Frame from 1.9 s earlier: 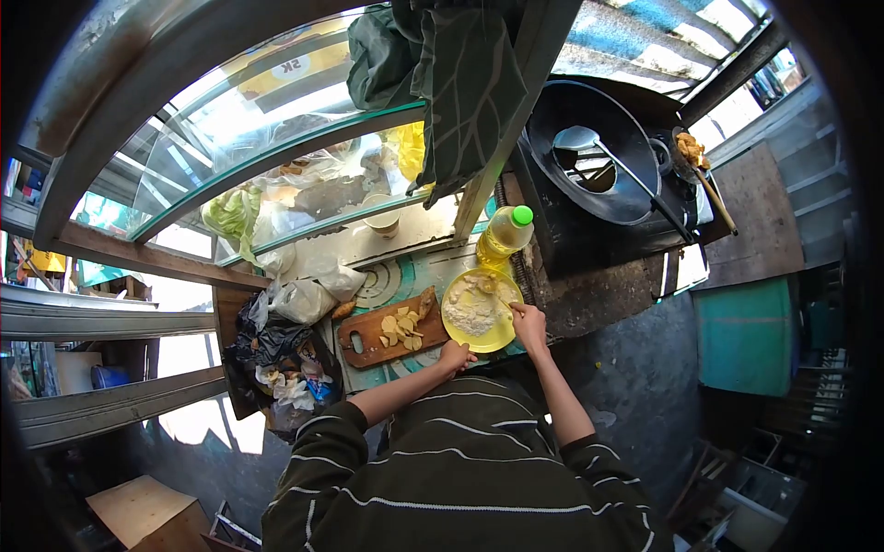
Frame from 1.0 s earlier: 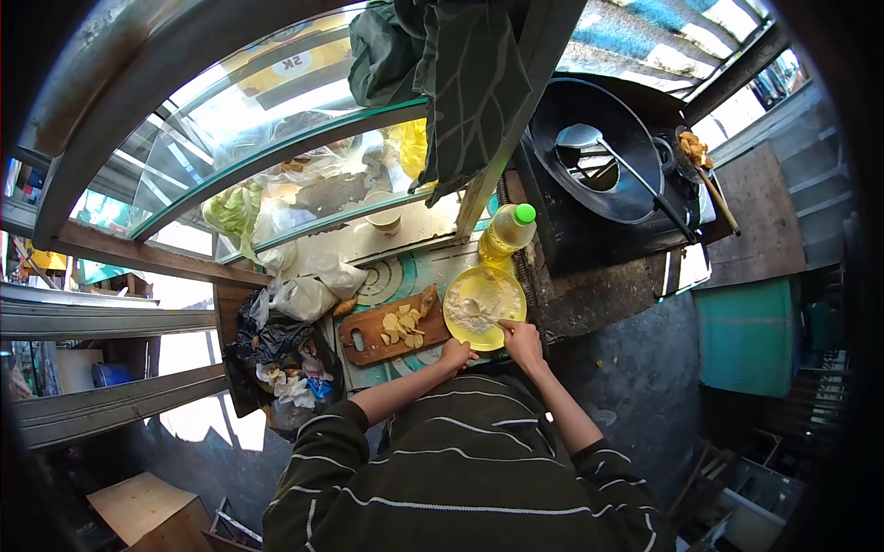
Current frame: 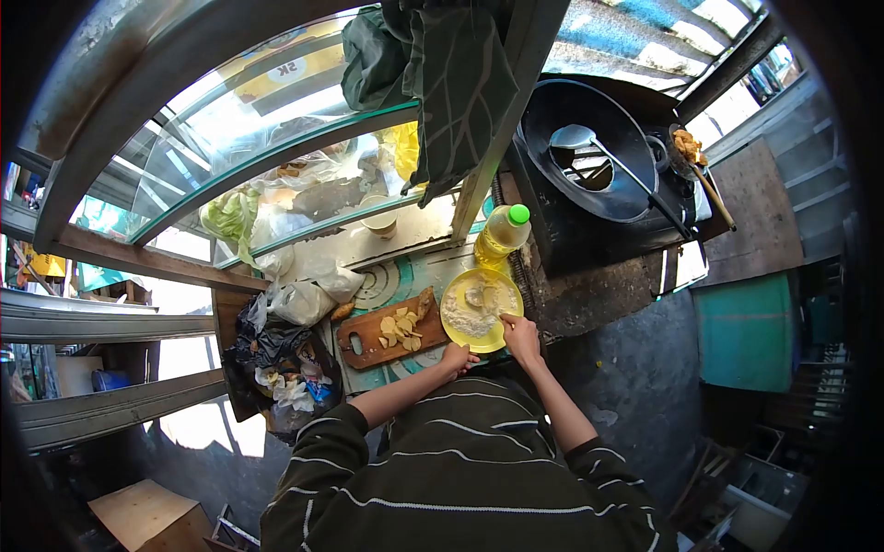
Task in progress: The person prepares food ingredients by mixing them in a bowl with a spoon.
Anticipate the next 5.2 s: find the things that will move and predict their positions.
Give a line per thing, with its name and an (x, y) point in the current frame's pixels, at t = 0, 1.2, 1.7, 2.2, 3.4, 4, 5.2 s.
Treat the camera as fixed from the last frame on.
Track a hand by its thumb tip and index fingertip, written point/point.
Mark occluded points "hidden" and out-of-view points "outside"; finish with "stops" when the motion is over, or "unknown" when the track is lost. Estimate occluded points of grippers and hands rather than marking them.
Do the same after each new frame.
metal spoon: (488, 306) (500, 298) (492, 298) (482, 312) (486, 328) (473, 330) (473, 319)
right hand: (509, 322)/(507, 317) (516, 313)/(515, 308) (511, 313)/(510, 309) (502, 321)/(501, 317) (511, 345)/(505, 336) (499, 343)/(491, 332) (498, 335)/(489, 324)

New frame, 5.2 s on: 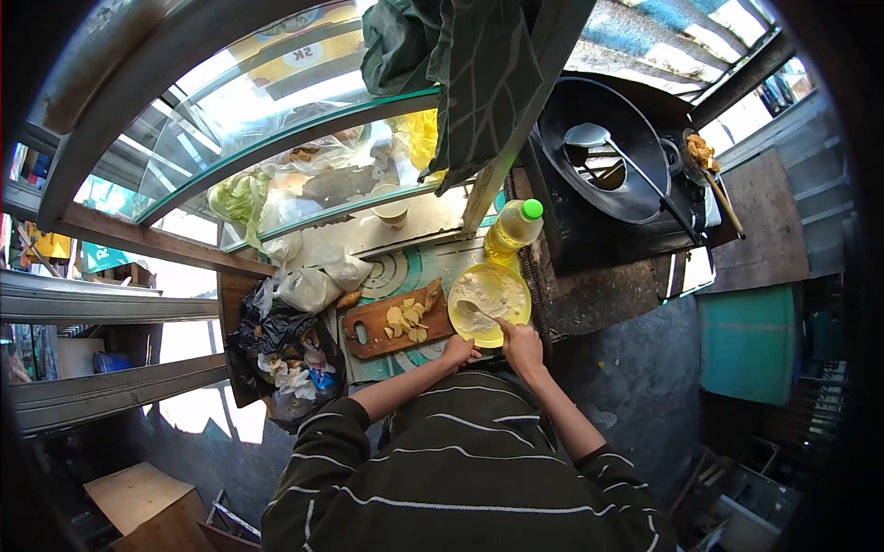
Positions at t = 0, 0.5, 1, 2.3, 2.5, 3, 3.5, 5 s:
metal spoon: (481, 313) (477, 308) (485, 293) (510, 320) (517, 309) (498, 307) (492, 292) (494, 300)
right hand: (505, 331)/(496, 318) (500, 324)/(494, 314) (505, 313)/(501, 306) (525, 334)/(525, 327) (525, 324)/(525, 317) (513, 326)/(514, 319) (509, 309)/(509, 304) (510, 314)/(510, 311)

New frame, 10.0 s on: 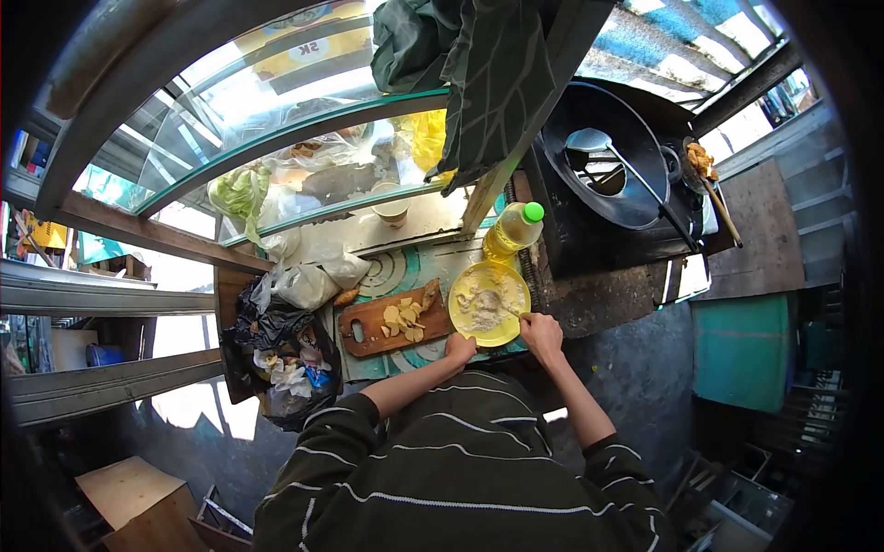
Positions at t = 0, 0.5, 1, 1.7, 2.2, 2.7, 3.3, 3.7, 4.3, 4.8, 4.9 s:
metal spoon: (503, 308) (502, 296) (497, 296) (506, 312) (493, 322) (506, 322) (515, 324) (504, 318) (506, 320) (522, 323) (521, 321)
left hand: (472, 339)/(475, 348) (472, 339)/(474, 348) (473, 339)/(475, 348) (466, 338)/(462, 348) (462, 337)/(454, 340) (462, 337)/(459, 346) (463, 336)/(461, 348) (477, 343)/(482, 355) (461, 279)/(457, 280) (464, 281)/(460, 279) (467, 278)/(463, 277)
right hand: (519, 320)/(520, 319) (520, 310)/(519, 311) (512, 312)/(511, 314) (522, 320)/(522, 317) (512, 329)/(511, 325) (523, 333)/(523, 330) (531, 337)/(530, 337) (516, 332)/(516, 331) (518, 337)/(512, 341) (529, 343)/(527, 341) (527, 342)/(524, 339)

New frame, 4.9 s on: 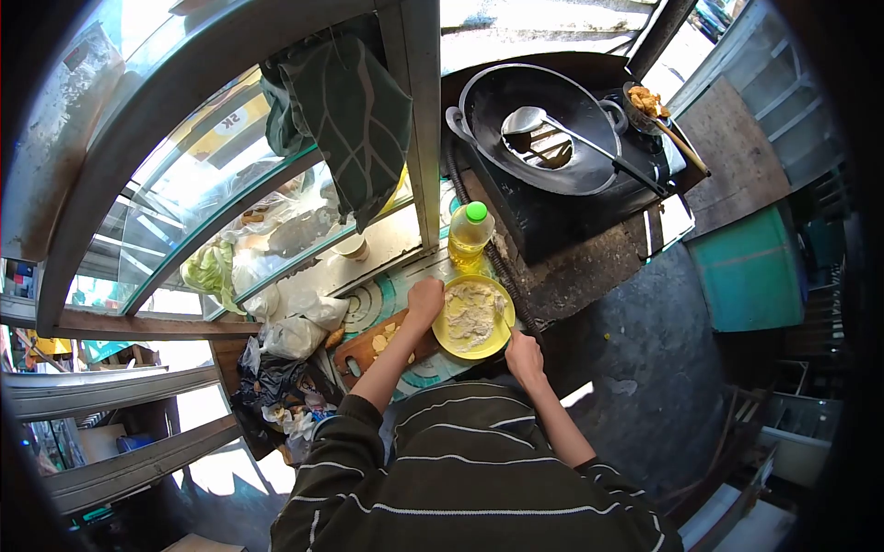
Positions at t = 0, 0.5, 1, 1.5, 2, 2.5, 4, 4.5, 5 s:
metal spoon: (503, 317) (478, 317) (499, 313) (503, 320) (499, 321) (495, 308) (479, 331) (475, 319) (464, 321)
right hand: (513, 336)/(511, 333) (494, 334)/(490, 328) (512, 336)/(509, 326) (516, 339)/(511, 331) (511, 336)/(506, 328) (503, 331)/(499, 320) (500, 338)/(494, 335) (500, 317)/(494, 313) (483, 332)/(484, 330)

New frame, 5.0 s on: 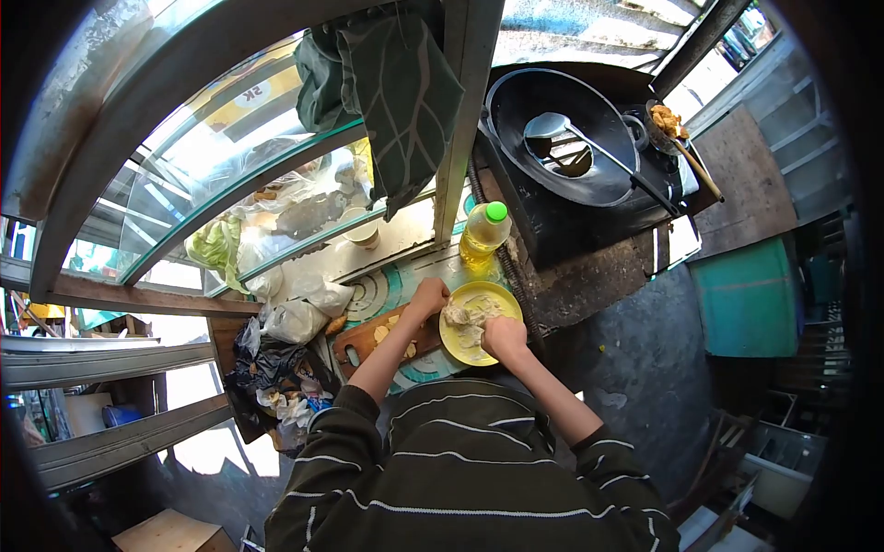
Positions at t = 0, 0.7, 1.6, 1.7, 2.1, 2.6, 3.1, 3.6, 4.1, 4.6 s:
metal spoon: (470, 320) (469, 318) (493, 336) (482, 322) (494, 322) (479, 323) (486, 338) (494, 307) (501, 322) (510, 312)
left hand: (443, 300)/(447, 296) (451, 289)/(451, 288) (445, 298)/(447, 299) (446, 298)/(447, 298) (445, 298)/(446, 298) (444, 299)/(444, 299) (441, 303)/(442, 302) (438, 305)/(438, 300) (447, 290)/(444, 287) (477, 278)/(479, 277)
right hand: (488, 332)/(488, 330) (488, 330)/(483, 325) (512, 347)/(505, 339) (503, 337)/(498, 329) (512, 339)/(505, 330) (498, 342)/(492, 335) (511, 353)/(502, 341) (514, 335)/(507, 317) (520, 347)/(512, 328) (527, 344)/(522, 326)

